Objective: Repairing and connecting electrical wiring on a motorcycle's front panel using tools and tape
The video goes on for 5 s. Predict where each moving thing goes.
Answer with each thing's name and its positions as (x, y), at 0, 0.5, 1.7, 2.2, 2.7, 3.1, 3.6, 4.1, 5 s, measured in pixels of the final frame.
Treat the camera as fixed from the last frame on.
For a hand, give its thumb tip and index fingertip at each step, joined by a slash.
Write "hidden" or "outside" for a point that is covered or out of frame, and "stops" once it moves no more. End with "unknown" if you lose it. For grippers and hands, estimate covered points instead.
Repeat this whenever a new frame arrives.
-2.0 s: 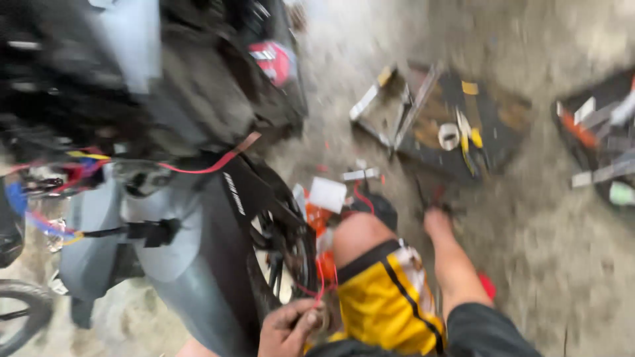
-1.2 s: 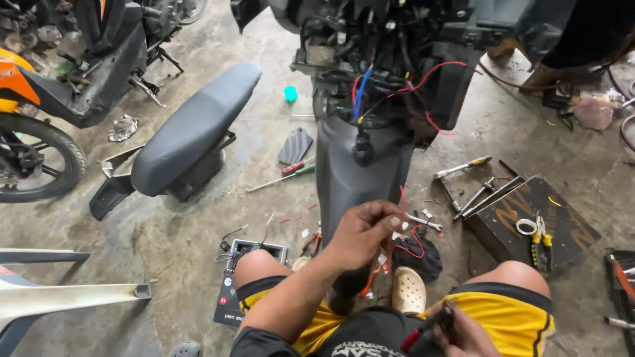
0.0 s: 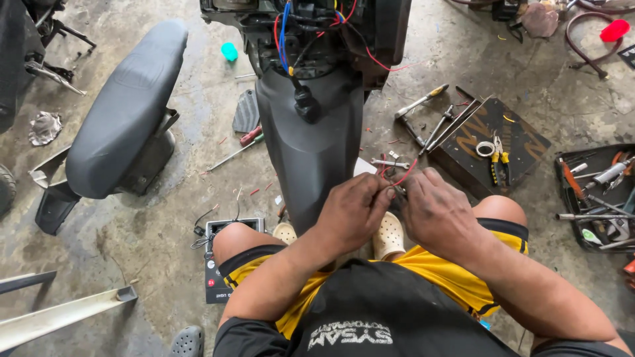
red-handled wire cutters: (400, 195) (405, 220) (385, 218) (386, 224) (410, 291) (449, 188) (408, 200) stops
length of thin red wire: (402, 177) (404, 194) (377, 202) (369, 205) (376, 245) (373, 243) (389, 242) (403, 228) (419, 259)
left hand: (391, 189)/(388, 192) (400, 211)/(393, 216) (370, 217)/(369, 219) (359, 223)/(358, 228) (370, 269)/(368, 275) (360, 252)/(365, 262) (379, 231)/(381, 242) (406, 242)/(408, 239) (402, 261)/(404, 253)
right hand: (402, 196)/(408, 194) (405, 239)/(407, 235) (375, 221)/(373, 214) (372, 232)/(372, 224) (389, 300)/(397, 291) (432, 208)/(431, 193) (406, 232)/(406, 209) (416, 223)/(414, 218) (428, 258)/(430, 259)

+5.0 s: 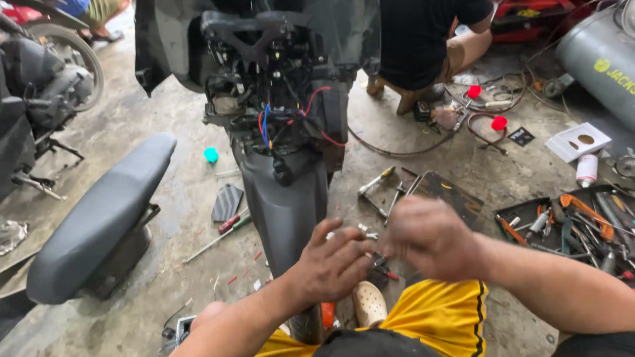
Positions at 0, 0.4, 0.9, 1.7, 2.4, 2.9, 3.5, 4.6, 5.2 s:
length of thin red wire: (378, 256) (372, 243) (390, 233) (312, 197) (325, 240) (286, 161) (329, 173) (332, 169) (331, 210)
black socket with blue and yellow wires: (271, 147) (271, 147) (271, 147) (271, 147) (271, 145) (279, 112) (295, 128) (300, 130) (300, 142)
left hand: (367, 262)/(369, 261) (372, 254)/(377, 236) (377, 257)/(380, 258) (322, 203)/(310, 211) (269, 162)/(252, 127) (296, 158)/(297, 125) (297, 132)/(296, 127) (301, 127)/(303, 124) (304, 136)/(308, 129)
right hand: (382, 246)/(385, 252) (405, 224)/(396, 227) (402, 225)/(393, 222) (396, 188)/(377, 171) (277, 152)/(280, 130) (283, 148)/(285, 147) (336, 130)/(330, 130) (317, 130)/(314, 129) (317, 130)/(316, 132)

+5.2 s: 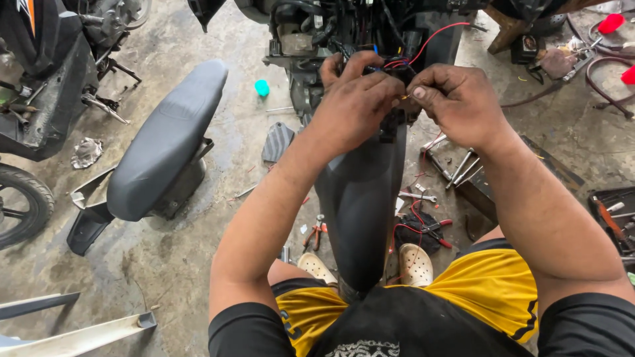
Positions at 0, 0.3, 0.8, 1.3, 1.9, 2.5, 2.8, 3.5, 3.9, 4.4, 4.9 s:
length of thin red wire: (415, 203) (425, 175) (430, 177) (425, 187) (419, 197) (421, 135) (408, 144) (419, 139) (410, 110) (407, 144) (406, 145)
black socket with blue and yellow wires: (389, 111) (388, 108) (386, 117) (384, 127) stops
right hand: (413, 92)/(410, 95) (412, 91)/(411, 99) (414, 101)/(411, 88) (406, 103)/(407, 96) (409, 103)/(406, 101) (405, 95)/(410, 110) (406, 104)/(414, 92) (406, 100)/(408, 111) (407, 103)/(414, 94) (406, 100)/(404, 94) (404, 110)/(427, 83)

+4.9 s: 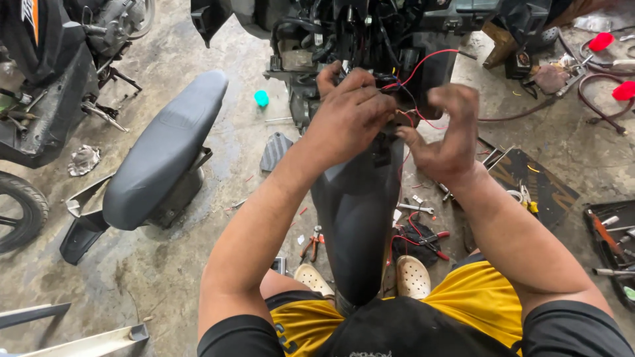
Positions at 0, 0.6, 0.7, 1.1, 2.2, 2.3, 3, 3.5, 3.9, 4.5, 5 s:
length of thin red wire: (405, 159) (409, 156) (403, 188) (406, 167) (408, 166) (410, 161) (424, 168) (417, 168) (413, 138) (406, 178) (423, 166)
right hand: (403, 125)/(426, 100) (405, 125)/(401, 123) (406, 112)/(403, 114) (400, 114)/(403, 114) (401, 105)/(403, 103) (404, 111)/(400, 111) (408, 101)/(407, 101) (410, 106)/(408, 111) (405, 123)/(422, 100) (401, 122)/(404, 136) (410, 108)/(409, 110)

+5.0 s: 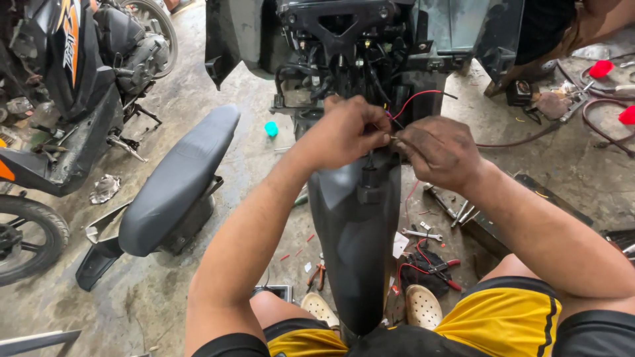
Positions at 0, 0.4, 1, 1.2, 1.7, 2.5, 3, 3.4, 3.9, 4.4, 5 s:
length of thin red wire: (412, 190) (413, 194) (413, 203) (401, 206) (403, 201) (402, 196) (406, 191) (404, 196) (411, 180) (398, 201) (409, 181)
black socket with blue and yellow wires: (369, 171) (371, 155) (356, 114) (345, 112) (379, 150) (346, 123) (348, 124) (348, 123) (350, 120) (343, 125) (383, 166)
left hand: (389, 141)/(385, 137) (385, 183)/(385, 178) (382, 143)/(375, 139) (374, 137)/(369, 129) (380, 148)/(381, 139) (376, 144)/(367, 146) (373, 154)/(378, 147) (372, 150)/(365, 147) (379, 149)/(382, 143) (368, 148)/(364, 149) (380, 154)/(386, 148)
right hand: (396, 137)/(396, 139) (387, 163)/(389, 171) (395, 143)/(396, 145) (381, 141)/(393, 147) (389, 140)/(387, 135) (385, 142)/(387, 145) (381, 143)/(383, 147) (381, 147)/(386, 150) (384, 138)/(384, 144) (383, 149)/(385, 154) (389, 140)/(393, 141)

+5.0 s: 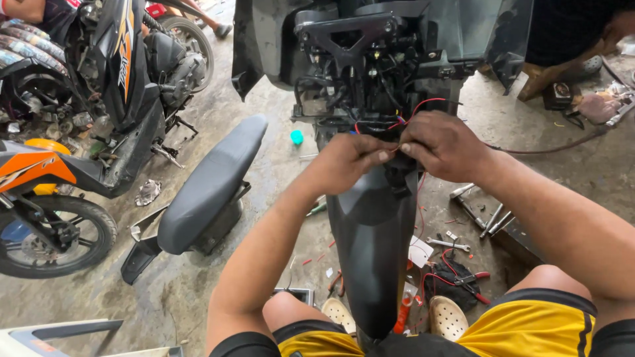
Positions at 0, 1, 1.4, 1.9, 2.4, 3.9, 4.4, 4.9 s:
length of thin red wire: (421, 183) (416, 199) (409, 202) (421, 206) (408, 219) (404, 255) (405, 238) (405, 250)
yellow-and-black pliers: hidden hidden hidden (574, 266) (574, 266) (584, 252) (564, 236) (532, 211)
black socket with blue and yellow wires: (395, 169) (387, 158) (388, 158) (367, 127) (376, 156) (349, 196) (374, 169) (377, 175)
left hand: (391, 157)/(397, 151) (390, 164)/(392, 154) (391, 165)/(393, 156) (395, 170)/(398, 164) (385, 188)/(389, 181) (354, 210)/(362, 201) (365, 188)/(375, 183) (379, 194)/(381, 188)
right hand: (402, 144)/(405, 144) (400, 151)/(402, 153) (400, 155)/(401, 156) (408, 162)/(402, 163) (393, 180)/(392, 185) (554, 268)/(592, 259) outside (546, 244)/(532, 218)

